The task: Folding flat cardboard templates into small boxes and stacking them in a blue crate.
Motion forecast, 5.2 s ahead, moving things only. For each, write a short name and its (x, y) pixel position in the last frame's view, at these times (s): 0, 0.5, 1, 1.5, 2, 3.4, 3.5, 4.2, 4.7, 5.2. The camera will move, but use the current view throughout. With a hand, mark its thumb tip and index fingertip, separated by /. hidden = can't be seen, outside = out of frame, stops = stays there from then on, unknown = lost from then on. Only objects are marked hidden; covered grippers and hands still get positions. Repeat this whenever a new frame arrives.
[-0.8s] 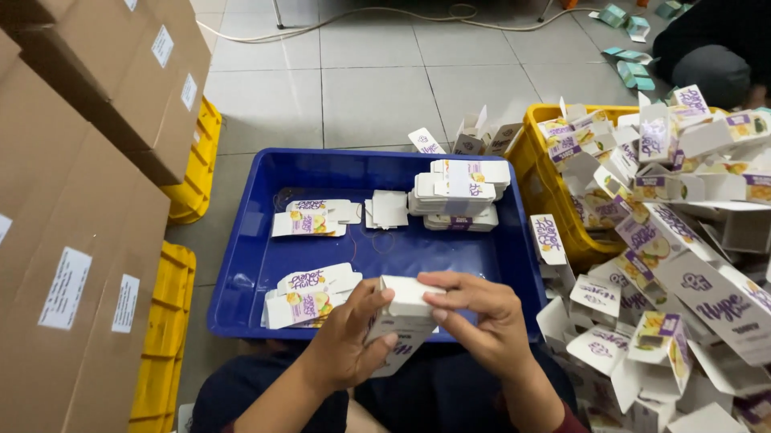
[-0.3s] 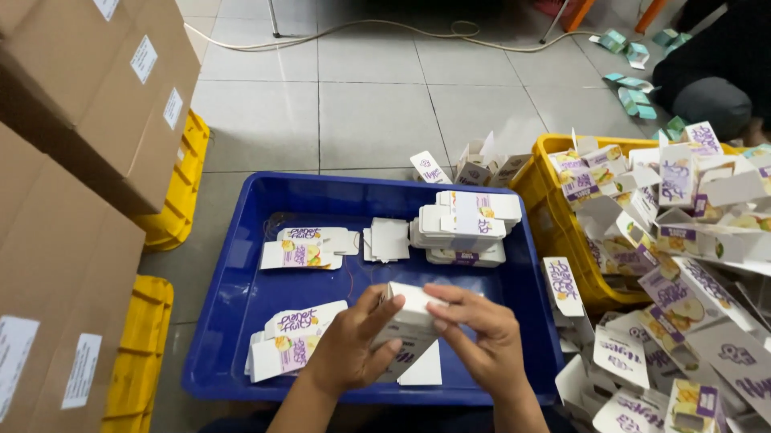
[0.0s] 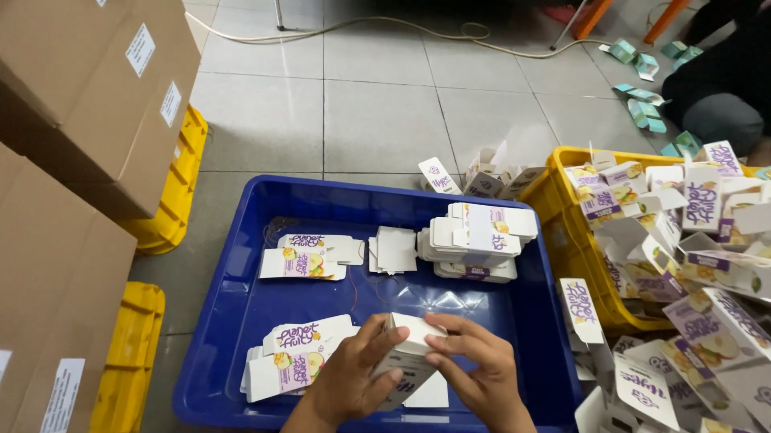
printed fruit carton box: (407, 357) (397, 361) (387, 353) (402, 328) (350, 311) (356, 326) (356, 329) (363, 317) (405, 337) (382, 335)
white cardboard insert: (430, 392) (430, 392) (430, 392) (430, 392) (422, 377) (395, 337) (394, 341) (432, 313) (429, 326) (426, 339)
left hand: (395, 377)/(411, 328) (392, 373)/(396, 332) (378, 348)/(369, 311) (382, 374)/(372, 298) (363, 345)/(355, 300) (363, 358)/(361, 333) (361, 358)/(361, 331) (366, 359)/(358, 294) (385, 385)/(380, 312) (362, 356)/(371, 325)
right hand: (424, 361)/(426, 346) (405, 365)/(406, 343) (405, 371)/(428, 292) (409, 361)/(415, 310) (422, 376)/(417, 346) (389, 355)/(392, 303) (386, 367)/(386, 310) (440, 314)/(429, 308) (428, 327)/(422, 324) (432, 333)/(425, 326)

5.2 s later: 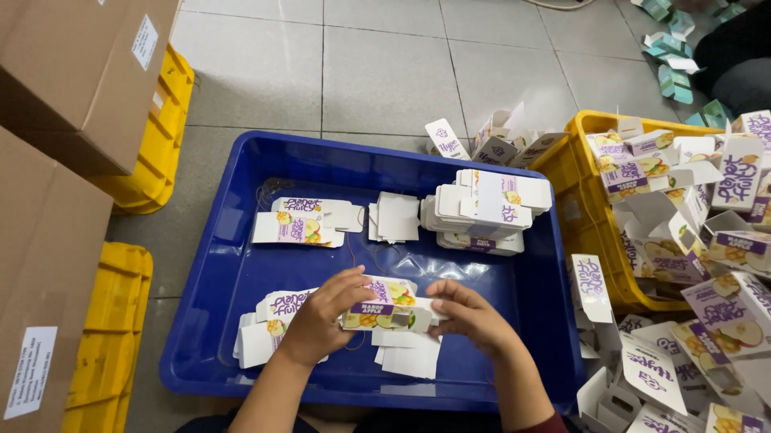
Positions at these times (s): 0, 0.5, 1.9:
right hand: (436, 304)/(429, 297) (429, 299)/(415, 299) (417, 317)/(417, 319)

